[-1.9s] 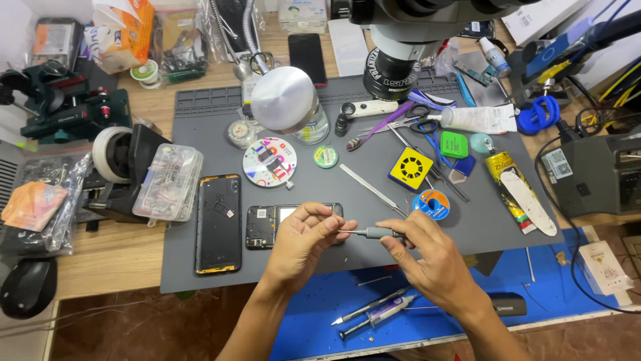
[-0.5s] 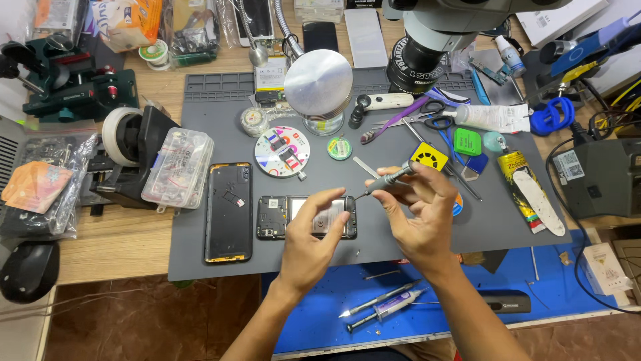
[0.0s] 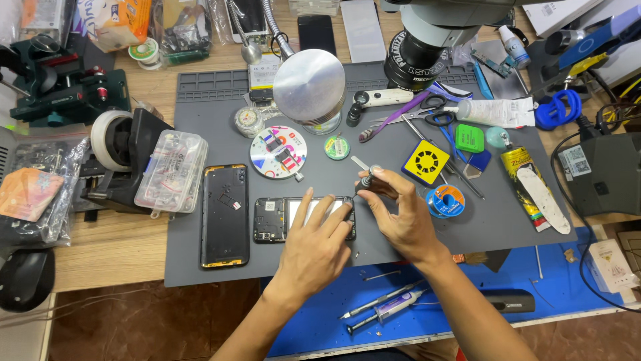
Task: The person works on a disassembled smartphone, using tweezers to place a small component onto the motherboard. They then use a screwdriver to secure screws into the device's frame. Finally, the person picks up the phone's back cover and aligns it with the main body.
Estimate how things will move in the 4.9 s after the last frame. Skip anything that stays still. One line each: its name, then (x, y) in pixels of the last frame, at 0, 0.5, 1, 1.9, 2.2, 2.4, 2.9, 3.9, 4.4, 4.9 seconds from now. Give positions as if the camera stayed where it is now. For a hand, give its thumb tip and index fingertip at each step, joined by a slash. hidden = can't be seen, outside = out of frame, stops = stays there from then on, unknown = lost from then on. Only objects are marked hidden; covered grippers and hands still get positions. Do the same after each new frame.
grey precision screwdriver: (366, 182) (360, 185) (359, 187) (373, 183) (374, 184) (374, 184) (380, 182) (380, 197) (377, 209) (372, 197)
left hand: (345, 237)/(350, 223) (337, 237)/(345, 228) (336, 239)/(346, 228) (308, 219)/(314, 206) (201, 202)/(199, 199) (205, 195)/(204, 194) (208, 198)/(202, 202) (306, 223)/(298, 201) (338, 232)/(328, 215) (343, 232)/(348, 220)
right hand: (362, 194)/(377, 170) (354, 200)/(369, 177) (369, 195)/(365, 184) (373, 190)/(383, 170) (376, 191)/(385, 170) (376, 193)/(385, 170) (379, 192)/(392, 168) (375, 213)/(413, 178) (374, 225)/(414, 190) (370, 215)/(391, 188)

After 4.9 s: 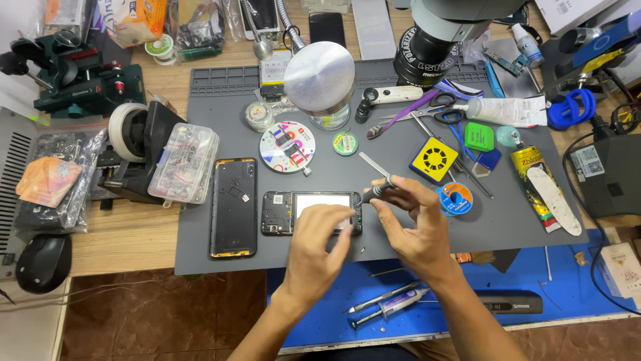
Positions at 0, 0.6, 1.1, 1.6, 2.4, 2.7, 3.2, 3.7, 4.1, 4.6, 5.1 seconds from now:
grey precision screwdriver: (378, 191) (362, 192) (358, 194) (358, 189) (356, 192) (378, 186) (371, 203) (370, 211) (373, 204) (364, 205) (358, 209)
left hand: (348, 225)/(353, 213) (360, 246)/(360, 224) (353, 245)/(356, 230) (219, 195)/(219, 193) (211, 194)/(210, 198) (217, 193)/(214, 198) (309, 216)/(318, 220) (329, 219)/(336, 225) (336, 221)/(340, 219) (350, 244)/(355, 230) (345, 252)/(354, 231)
right hand: (375, 208)/(396, 181) (365, 203)/(370, 183) (368, 203)/(366, 193) (362, 200)/(362, 180) (358, 201)/(367, 182) (376, 195)/(397, 171) (378, 214)/(412, 195) (367, 226)/(412, 209) (373, 221)/(413, 197) (368, 217)/(378, 196) (367, 218)/(370, 207)

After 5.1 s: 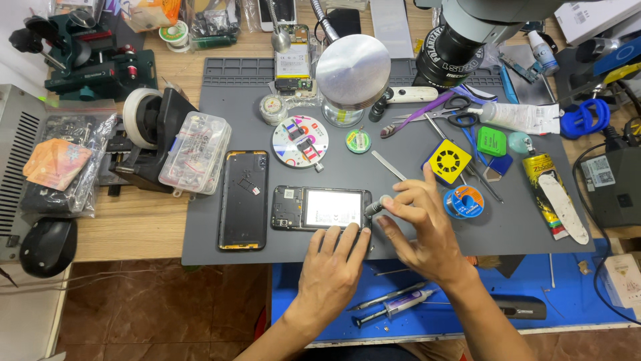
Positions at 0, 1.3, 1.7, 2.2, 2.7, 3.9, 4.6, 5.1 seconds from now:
grey precision screwdriver: (375, 208) (371, 203) (401, 209) (413, 223) (415, 226) (385, 220) (386, 218) (407, 201)
left hand: (356, 250)/(366, 229) (233, 188)/(235, 192) (334, 220)/(326, 206) (358, 226)/(353, 218) (360, 225)/(354, 216) (356, 260)/(368, 230) stops
right hand: (382, 217)/(388, 206) (370, 211)/(380, 192) (397, 222)/(438, 193) (413, 234)/(461, 222) (411, 237)/(464, 228) (386, 234)/(399, 216) (389, 229)/(400, 217) (404, 218)/(429, 193)

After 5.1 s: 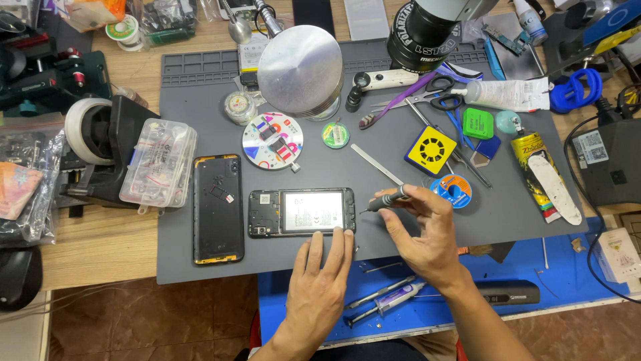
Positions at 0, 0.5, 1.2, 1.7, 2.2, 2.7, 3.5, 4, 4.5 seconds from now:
grey precision screwdriver: (385, 201) (373, 202) (368, 204) (372, 204) (386, 211) (375, 206) (366, 204) (361, 209) (355, 210)
left hand: (334, 263)/(348, 232) (333, 265)/(349, 234) (333, 265)/(349, 233) (339, 257)/(347, 232) (343, 234)/(346, 232) (346, 236)/(347, 228) (346, 241)/(347, 231) stops
right hand: (384, 217)/(407, 192) (372, 217)/(387, 194) (369, 217)/(382, 198) (372, 219)/(393, 196) (384, 226)/(417, 200) (373, 222)/(395, 200) (366, 218)/(381, 195) (374, 214)/(372, 205) (364, 219)/(365, 205)

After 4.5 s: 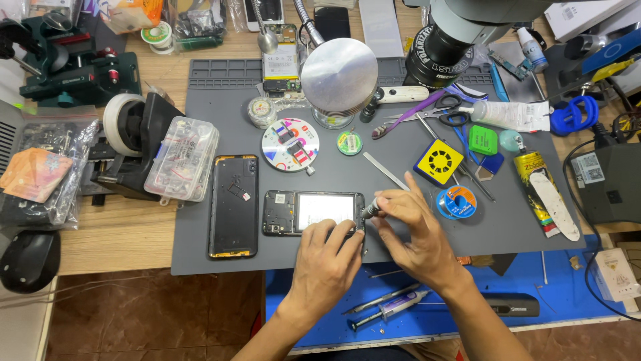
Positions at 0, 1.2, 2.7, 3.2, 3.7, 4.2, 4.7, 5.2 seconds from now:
grey precision screwdriver: (371, 211) (371, 210) (396, 231) (389, 196) (387, 194) (382, 193) (394, 184) (412, 185)
left hand: (357, 243)/(359, 232) (219, 186)/(216, 188) (344, 224)/(338, 218) (339, 225)/(344, 213) (255, 192)/(252, 179) (223, 169)/(224, 173) (358, 192)/(361, 193) (343, 176)/(350, 178)
right hand: (377, 221)/(381, 205) (380, 223)/(383, 206) (393, 244)/(445, 239) (389, 208)/(402, 188) (390, 208)/(417, 184) (385, 206)/(416, 186) (400, 193)/(433, 174) (414, 192)/(453, 176)

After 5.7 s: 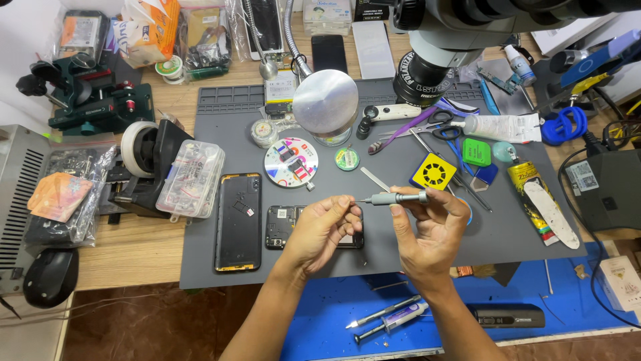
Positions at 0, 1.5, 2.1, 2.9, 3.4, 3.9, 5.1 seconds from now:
grey precision screwdriver: (391, 199) (375, 206) (371, 207) (365, 210) (386, 202) (393, 213) (377, 231)
left hand: (345, 198)/(356, 202) (351, 232)/(353, 228) (351, 233)/(352, 228) (349, 233)/(351, 225) (318, 222)/(309, 225) (304, 223)/(290, 214) (339, 228)/(331, 223)
right hand: (393, 209)/(430, 191) (376, 214)/(381, 192) (372, 212)/(371, 196) (373, 219)/(364, 199) (386, 214)/(401, 188) (393, 224)/(414, 195) (377, 244)/(412, 230)

